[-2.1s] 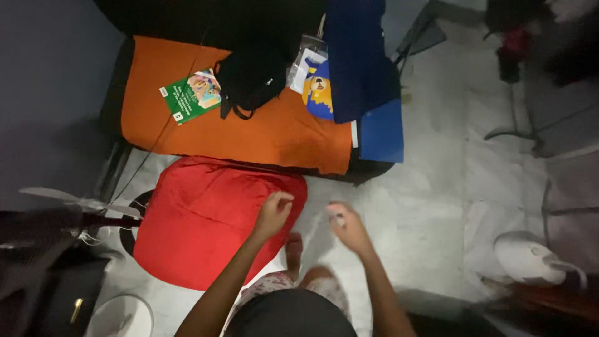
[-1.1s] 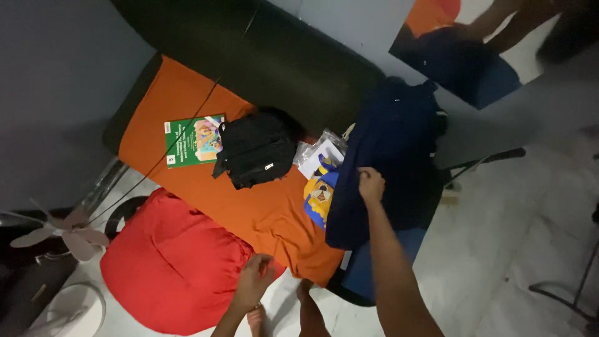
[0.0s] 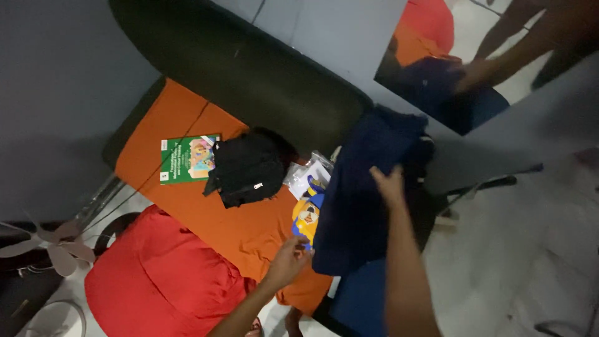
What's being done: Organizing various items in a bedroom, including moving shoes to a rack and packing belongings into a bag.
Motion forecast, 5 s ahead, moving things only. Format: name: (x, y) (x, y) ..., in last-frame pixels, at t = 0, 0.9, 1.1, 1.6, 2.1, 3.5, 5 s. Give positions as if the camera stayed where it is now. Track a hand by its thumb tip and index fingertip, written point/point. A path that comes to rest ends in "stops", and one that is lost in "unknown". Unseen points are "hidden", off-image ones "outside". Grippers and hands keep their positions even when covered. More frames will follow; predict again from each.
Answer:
navy blue shorts: (367, 192) outside outside hidden hidden hidden outside
left hand: (313, 252)/(307, 241) outside/(327, 322) outside outside outside outside outside
right hand: (373, 171)/(394, 168) (338, 320)/(326, 307) outside/(347, 335) outside outside outside outside

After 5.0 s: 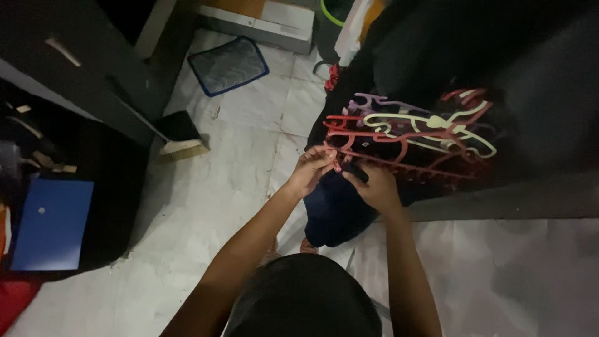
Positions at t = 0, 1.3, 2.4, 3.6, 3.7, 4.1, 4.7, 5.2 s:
navy blue shorts: (339, 204) (358, 196) (390, 206) (394, 197) (392, 196) (385, 198) (326, 171) hidden
left hand: (331, 154)/(332, 150) (328, 148)/(323, 135) (465, 200)/(461, 198) (461, 204)/(455, 204) (461, 205)/(454, 202) (431, 231)/(436, 201) (244, 218)/(244, 211) (114, 243)/(111, 238)
right hand: (344, 174)/(350, 164) (416, 194)/(421, 201) (446, 222)/(475, 206) (462, 221)/(476, 218) (464, 218)/(480, 214) (462, 198)/(477, 195) (287, 197)/(284, 191) (153, 202)/(150, 200)

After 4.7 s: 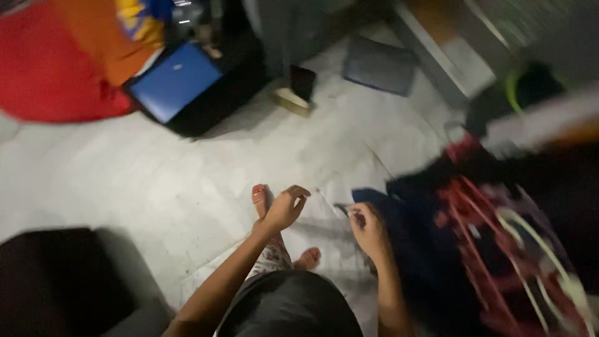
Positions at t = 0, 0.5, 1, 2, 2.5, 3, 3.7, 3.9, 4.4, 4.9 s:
small blue and yellow lion bag: (142, 19) (142, 19) (142, 19) (130, 12) (158, 58) (171, 74) (138, 68) (139, 80) (149, 89) (147, 86)
clear plastic document envelope with green handle: (185, 17) (185, 17) (185, 17) (185, 17) (185, 17) (183, 15) (176, 65) (177, 72) (188, 82) (188, 82)
black backpack with beige trim: (225, 23) (225, 23) (225, 23) (225, 23) (225, 23) (225, 23) (225, 23) (225, 23) (225, 23) outside
left hand: (303, 198)/(307, 192) (208, 132)/(208, 128) (147, 64)/(147, 62) (98, 29)/(98, 30) (128, 22)/(143, 32) (147, 64)/(153, 65) (123, 29)/(134, 45) (143, 43)/(141, 62) (151, 60)/(154, 71) (150, 61)/(154, 71)
right hand: (351, 213)/(353, 207) (254, 128)/(253, 124) (200, 40)/(197, 35) outside (125, 17)/(129, 14) (174, 5)/outside (147, 65)/(143, 55) (150, 64)/(143, 50) outside outside

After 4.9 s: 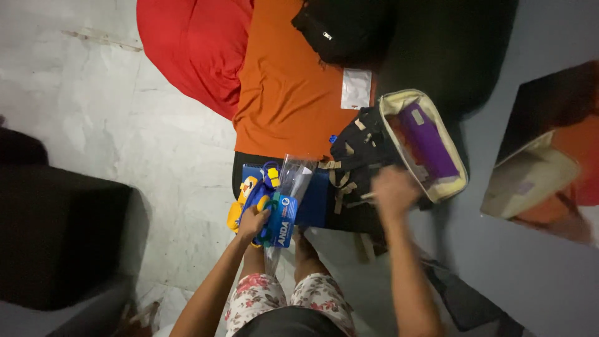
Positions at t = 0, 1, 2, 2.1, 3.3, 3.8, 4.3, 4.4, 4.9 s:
small blue and yellow lion bag: (251, 201) (248, 204) (139, 263) (114, 284) outside outside outside outside outside
clear plastic document envelope with green handle: (290, 211) (287, 214) (180, 260) (155, 277) outside outside outside outside outside
black backpack with beige trim: (398, 150) (378, 164) (270, 222) (254, 221) outside outside stops
left hand: (268, 210)/(264, 214) (268, 211)/(263, 213) (157, 264)/(159, 263) (129, 283)/(136, 279) outside outside outside outside outside
right hand: (385, 174)/(391, 173) (407, 161)/(440, 163) (261, 210)/(267, 215) (236, 210)/(243, 216) outside outside outside outside outside

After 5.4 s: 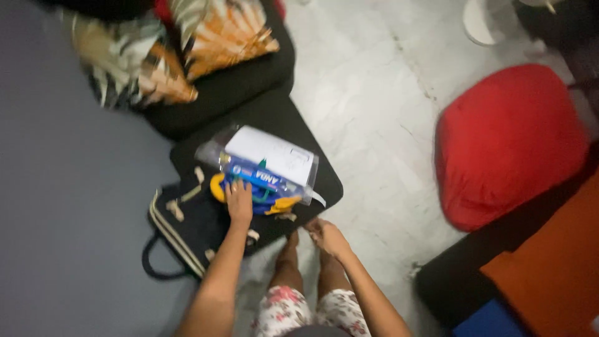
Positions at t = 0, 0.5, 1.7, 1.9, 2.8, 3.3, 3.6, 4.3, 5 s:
clear plastic document envelope with green handle: (265, 164) (285, 164) (511, 327) outside (502, 302) (507, 308) (511, 309) stops
small round blue cap: hidden outside outside outside (567, 330) outside outside outside outside
left hand: (247, 190)/(246, 180) (272, 175)/(272, 175) (536, 316)/(533, 312) (518, 294)/(515, 286) (495, 311)/(498, 308) (488, 311)/(489, 309) (496, 315)/(497, 315) (495, 318)/(499, 318) outside/(507, 322)
right hand: (312, 233)/(313, 225) (337, 224)/(340, 217) outside/(536, 323) outside (546, 323)/(560, 321) (521, 330)/(530, 328) (519, 336)/(531, 331) (520, 333)/(529, 329) outside

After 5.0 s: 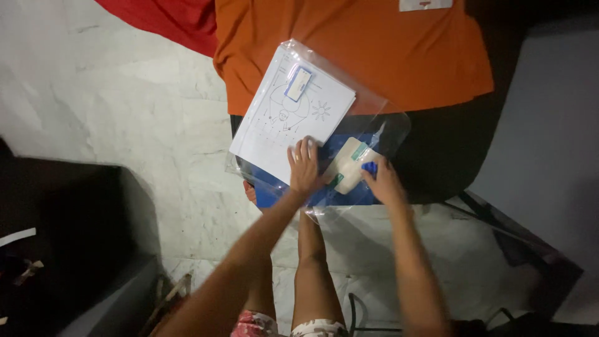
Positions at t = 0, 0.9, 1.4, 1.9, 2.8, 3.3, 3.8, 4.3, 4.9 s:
small round blue cap: (370, 168) (289, 136) (289, 136) (289, 136) (289, 136) (289, 136) (289, 136) (289, 136) (282, 136)
left hand: (325, 167)/(316, 143) (316, 167)/(310, 152) (314, 158)/(319, 146) (308, 155)/(317, 144) (305, 160)/(314, 148) (311, 162)/(319, 150) (299, 158)/(295, 136) (287, 154)/(298, 125) (326, 193)/(319, 163)
right hand: (361, 174)/(375, 160) (367, 184)/(381, 181) (324, 160)/(331, 145) (330, 153)/(338, 149) (328, 156)/(330, 150) (327, 150)/(331, 146) (315, 151)/(331, 152) (317, 150)/(329, 146) (328, 179)/(330, 176)

